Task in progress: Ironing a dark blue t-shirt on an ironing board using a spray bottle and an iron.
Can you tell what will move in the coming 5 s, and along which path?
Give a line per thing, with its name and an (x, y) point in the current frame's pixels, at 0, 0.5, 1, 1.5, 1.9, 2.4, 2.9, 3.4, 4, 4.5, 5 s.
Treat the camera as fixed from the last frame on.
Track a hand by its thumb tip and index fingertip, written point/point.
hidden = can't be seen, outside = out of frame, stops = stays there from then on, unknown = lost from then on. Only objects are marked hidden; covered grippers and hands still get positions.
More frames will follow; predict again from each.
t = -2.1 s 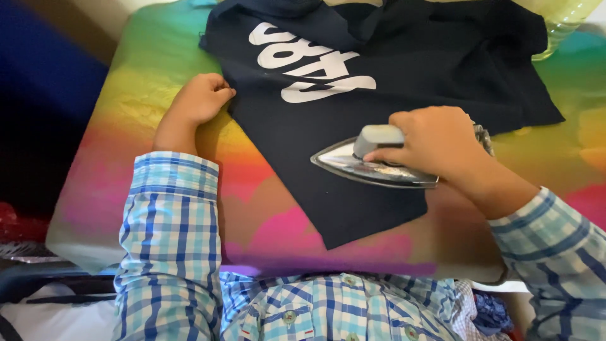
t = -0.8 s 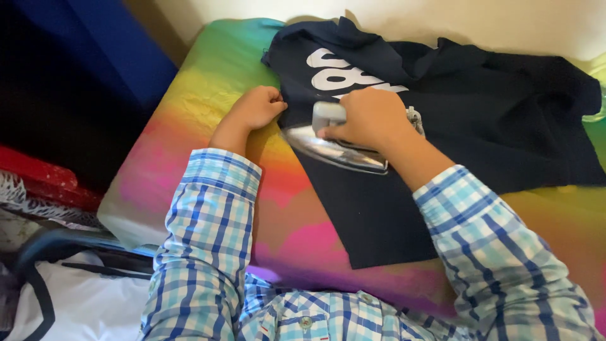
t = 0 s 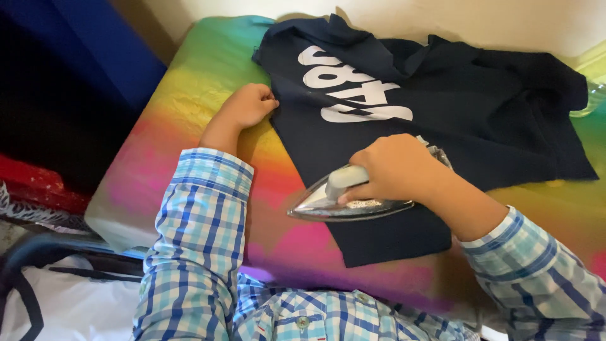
silver iron with gray handle: (365, 191) (386, 167) (439, 153) (471, 169) (475, 226) (473, 233) (438, 242) (406, 250) (426, 216) (426, 180) (355, 174)
right hand: (341, 207)/(359, 175) (363, 164)/(396, 146) (416, 145)/(455, 135) (446, 162)/(485, 151) (467, 236)/(480, 203) (461, 245)/(476, 212) (430, 266)/(444, 230) (398, 274)/(414, 239) (413, 231)/(433, 193) (406, 182)/(443, 163) (328, 183)/(363, 153)

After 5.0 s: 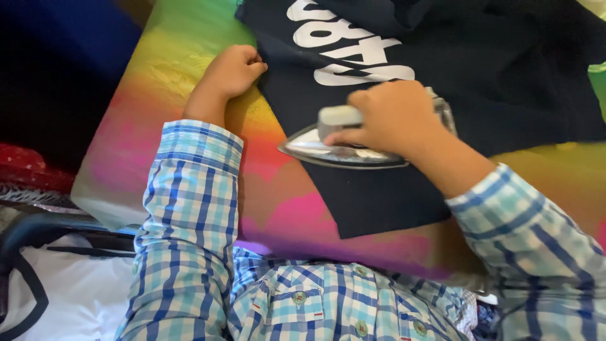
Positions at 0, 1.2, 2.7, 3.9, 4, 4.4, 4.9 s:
silver iron with gray handle: (357, 140) (367, 128) (490, 165) (446, 198) (425, 205) (456, 198) (382, 168)
right hand: (329, 150)/(366, 117) (340, 134)/(372, 105) (470, 161)/(499, 140) (432, 218)/(449, 185) (407, 228)/(424, 192) (447, 224)/(467, 188) (355, 180)/(390, 148)

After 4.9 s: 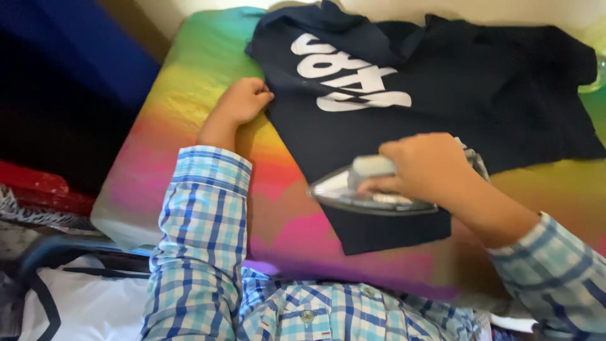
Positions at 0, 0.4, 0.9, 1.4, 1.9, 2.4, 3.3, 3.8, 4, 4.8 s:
silver iron with gray handle: (386, 187) (357, 149) (333, 129) (339, 137) (398, 164) (439, 164) (503, 157) (532, 165) (537, 172) (536, 180)
right hand: (361, 199)/(393, 167) (337, 159)/(359, 129) (306, 128)/(338, 105) (315, 136)/(342, 113) (373, 162)/(402, 138) (419, 161)/(449, 142) (479, 152)/(517, 139) (508, 158)/(544, 145) (518, 165)/(553, 148) (520, 183)/(543, 158)

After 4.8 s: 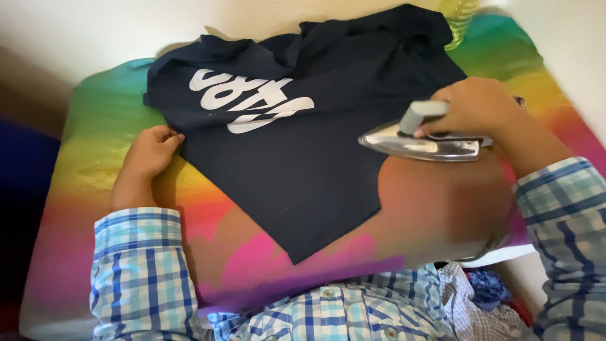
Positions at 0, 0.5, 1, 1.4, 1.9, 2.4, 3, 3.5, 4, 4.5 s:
silver iron with gray handle: (433, 136) (360, 150) (304, 145) (266, 139) (253, 142) (276, 164) (321, 178) (356, 162) (378, 169) (347, 176)
left hand: (181, 136)/(176, 138) (182, 135)/(178, 137) (191, 141)/(183, 151) (180, 138)/(182, 144) (182, 140)/(182, 145) (183, 140)/(183, 144) (179, 143)/(177, 151) (176, 145)/(177, 153) (178, 136)/(170, 141) (268, 160)/(275, 136)
right hand: (421, 143)/(433, 115) (341, 156)/(356, 132) (289, 156)/(297, 127) (250, 150)/(260, 122) (234, 150)/(245, 122) (263, 176)/(269, 147) (311, 186)/(316, 159) (345, 166)/(353, 140) (368, 174)/(376, 147) (334, 181)/(347, 152)

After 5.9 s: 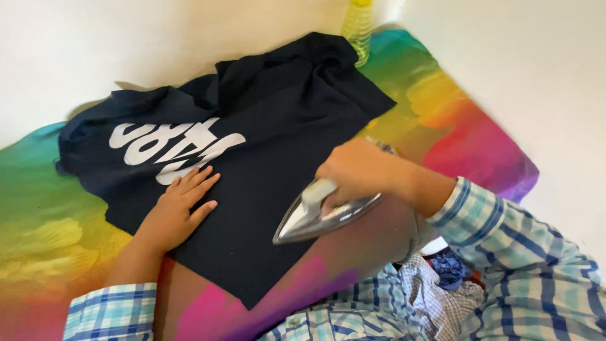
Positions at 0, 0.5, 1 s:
silver iron with gray handle: (329, 207) (361, 186) (425, 70)
right hand: (326, 215)/(330, 187) (356, 190)/(366, 166) (428, 58)/(446, 68)

